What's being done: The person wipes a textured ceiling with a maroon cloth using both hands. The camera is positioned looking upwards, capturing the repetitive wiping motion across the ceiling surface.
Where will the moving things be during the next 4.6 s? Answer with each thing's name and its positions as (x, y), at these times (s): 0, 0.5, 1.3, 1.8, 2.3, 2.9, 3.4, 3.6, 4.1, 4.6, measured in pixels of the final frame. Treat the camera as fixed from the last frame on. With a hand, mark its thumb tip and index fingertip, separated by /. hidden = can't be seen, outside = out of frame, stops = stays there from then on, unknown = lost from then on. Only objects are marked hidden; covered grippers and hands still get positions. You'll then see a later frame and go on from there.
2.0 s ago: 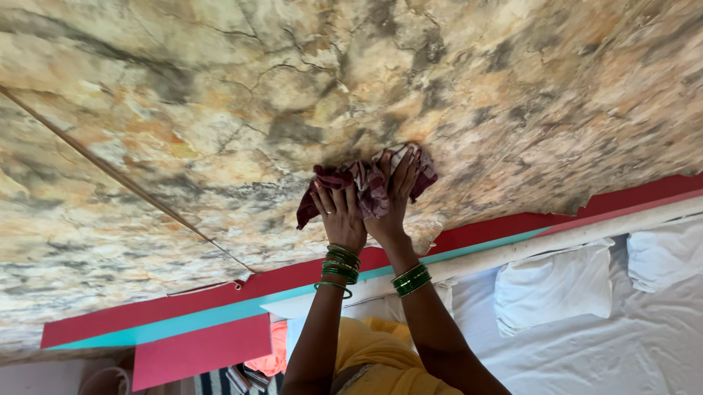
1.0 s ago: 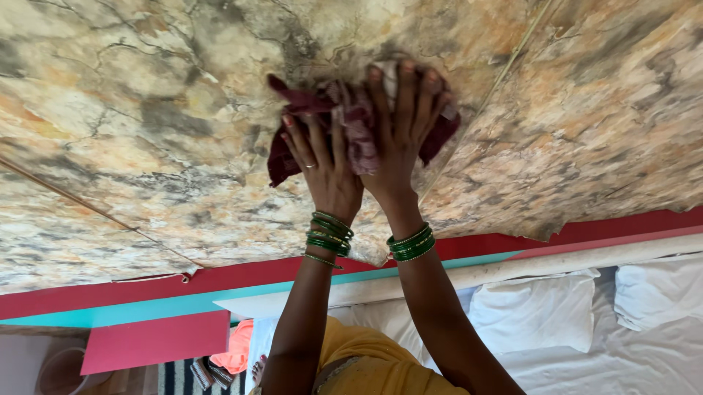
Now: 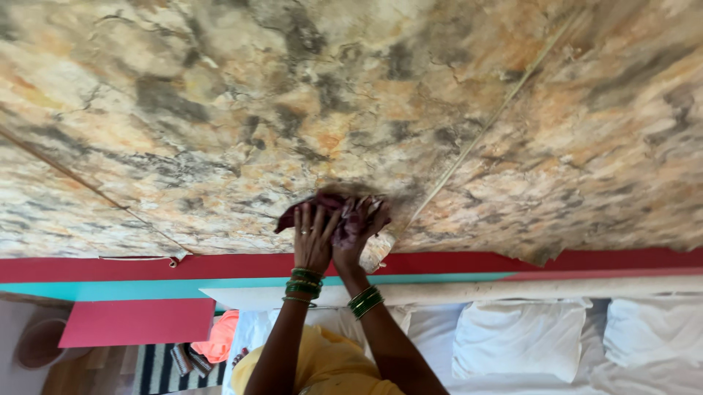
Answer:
maroon checked cloth: (343, 215) (263, 176) (199, 195) (240, 233) (259, 225) (312, 210) (396, 213) (399, 221) (355, 241) (242, 215)
left hand: (327, 232)/(337, 207) (260, 194)/(246, 163) (254, 214)/(225, 200) (280, 251)/(261, 231) (308, 250)/(292, 227) (347, 228)/(308, 196) (390, 231)/(380, 198) (383, 238)/(385, 210) (338, 256)/(346, 229) (266, 217)/(238, 197)
right hand: (339, 218)/(367, 203) (253, 176)/(275, 147) (176, 209)/(135, 185) (231, 236)/(215, 216) (250, 234)/(234, 209) (301, 200)/(313, 170) (381, 198)/(419, 176) (384, 211)/(431, 195) (344, 232)/(388, 224) (229, 223)/(239, 190)

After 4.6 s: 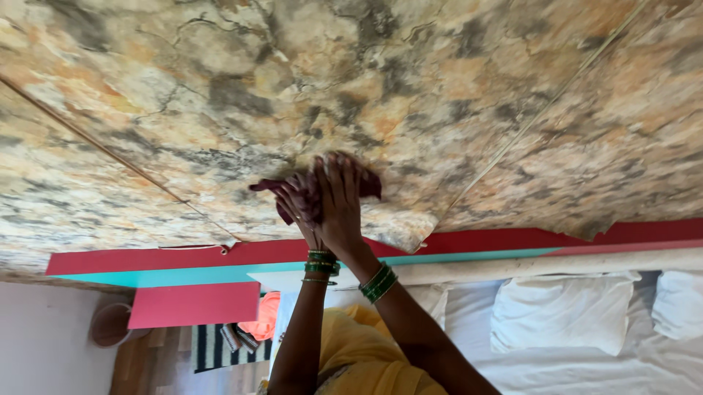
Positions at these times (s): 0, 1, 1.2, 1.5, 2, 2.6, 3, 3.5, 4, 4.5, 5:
maroon checked cloth: (314, 191) (416, 183) (421, 193) (407, 209) (365, 203) (290, 164) (301, 214) (392, 207) (613, 47) (494, 182) (501, 234)
left hand: (329, 194)/(304, 176) (394, 202)/(407, 173) (393, 208)/(417, 184) (387, 219)/(411, 198) (345, 212)/(354, 189) (295, 179)/(269, 152) (325, 225)/(305, 200) (392, 227)/(391, 201) (599, 88)/(590, 25) (513, 206)/(492, 166) (507, 247)/(488, 223)
right hand: (309, 197)/(321, 164) (418, 167)/(464, 150) (421, 185)/(459, 175) (398, 208)/(418, 197) (363, 195)/(406, 178) (280, 160)/(306, 127) (290, 223)/(301, 193) (397, 207)/(442, 195) (623, 26)/outside (500, 186)/(530, 153) (521, 239)/(545, 214)

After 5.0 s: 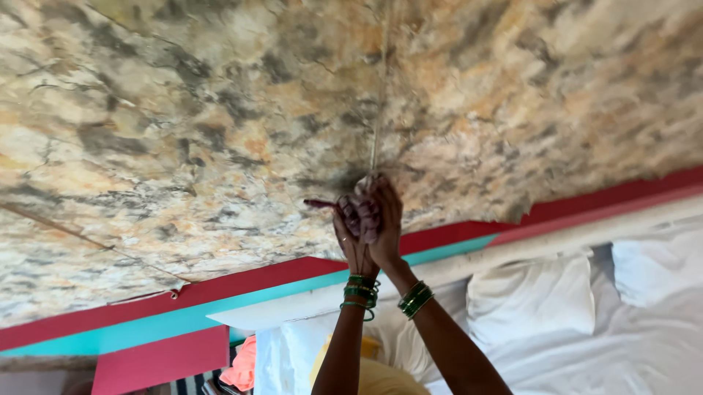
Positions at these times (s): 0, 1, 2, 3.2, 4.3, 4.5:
maroon checked cloth: (359, 211) (415, 74) (375, 191) (398, 215) (414, 190) (413, 209)
left hand: (379, 223)/(354, 204) (438, 136)/(406, 117) (414, 209)/(395, 198) (416, 231)/(387, 219) (410, 202)/(391, 183) (418, 222)/(395, 205)
right hand: (366, 210)/(378, 186) (403, 71)/(396, 32) (367, 205)/(347, 194) (396, 223)/(384, 204) (411, 189)/(440, 160) (410, 206)/(433, 182)

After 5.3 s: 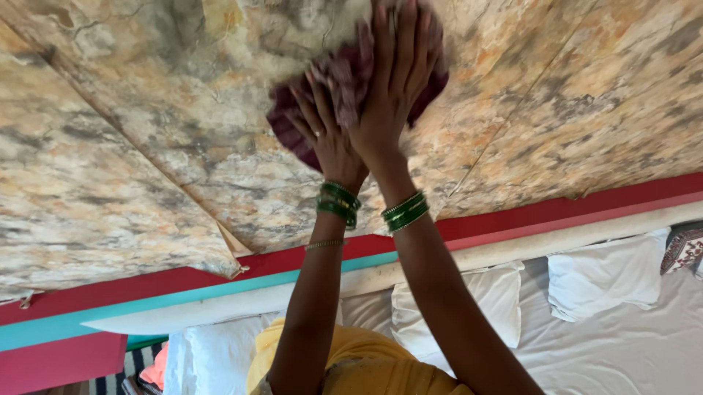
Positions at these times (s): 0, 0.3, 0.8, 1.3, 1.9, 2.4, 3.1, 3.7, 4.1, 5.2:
maroon checked cloth: (354, 88) (353, 155) (360, 171) (366, 182) (389, 115) (367, 194) (350, 244) (339, 183) (325, 163) (301, 190)
left hand: (383, 122)/(341, 84) (357, 184)/(339, 145) (352, 203)/(347, 163) (370, 207)/(357, 175) (419, 154)/(382, 119) (360, 215)/(356, 185) (336, 256)/(345, 233) (325, 211)/(317, 196) (338, 192)/(309, 171) (335, 217)/(306, 201)
right hand: (334, 75)/(383, 23) (341, 142)/(391, 114) (354, 161)/(398, 139) (355, 172)/(407, 149) (357, 106)/(434, 46) (346, 192)/(401, 162) (351, 239)/(361, 224) (328, 186)/(359, 160) (302, 164)/(332, 127) (256, 208)/(263, 168)

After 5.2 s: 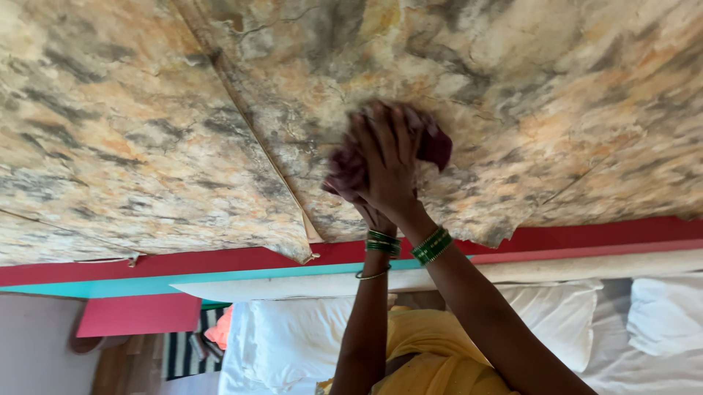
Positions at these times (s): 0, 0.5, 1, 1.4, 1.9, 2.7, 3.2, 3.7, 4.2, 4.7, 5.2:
maroon checked cloth: (379, 151) (373, 165) (359, 214) (379, 192) (437, 127) (432, 193) (462, 96) (527, 77) (470, 161) (430, 196) (412, 182)
left hand: (401, 186)/(374, 166) (400, 186)/(375, 172) (412, 222)/(393, 212) (412, 205)/(394, 195) (428, 156)/(414, 131) (441, 205)/(427, 186) (478, 130)/(443, 102) (518, 117)/(513, 78) (453, 180)/(457, 160) (423, 204)/(428, 187) (405, 192)/(413, 175)
right hand: (344, 161)/(360, 119) (329, 181)/(318, 147) (348, 219)/(326, 205) (361, 204)/(353, 180) (428, 121)/(468, 73) (442, 182)/(478, 165) (444, 99)/(480, 57) (534, 57)/(611, 8) (479, 145)/(530, 125) (439, 190)/(468, 182) (429, 177)/(427, 173)

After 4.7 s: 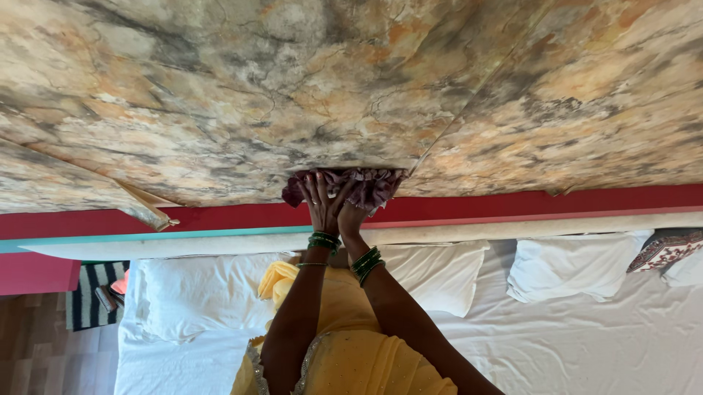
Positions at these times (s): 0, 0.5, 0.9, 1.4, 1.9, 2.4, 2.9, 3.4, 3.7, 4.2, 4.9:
maroon checked cloth: (349, 188) (331, 172) (350, 113) (314, 82) (394, 37) (383, 174) (360, 217) (342, 179) (363, 84) (348, 175) (355, 218)
left hand: (345, 195)/(349, 178) (321, 183)/(328, 165) (335, 142)/(329, 115) (367, 141)/(337, 115) (420, 101)/(402, 55) (382, 200)/(377, 174) (356, 242)/(357, 219) (348, 194)/(341, 175) (363, 124)/(350, 92) (346, 189)/(340, 168) (358, 236)/(353, 214)
right hand: (357, 182)/(387, 175) (351, 166)/(351, 161) (354, 114)/(401, 102) (285, 89)/(268, 39) (402, 26)/outside (382, 164)/(429, 144) (361, 209)/(394, 204) (337, 191)/(382, 160) (353, 115)/(407, 46) (338, 174)/(377, 151) (360, 220)/(383, 203)

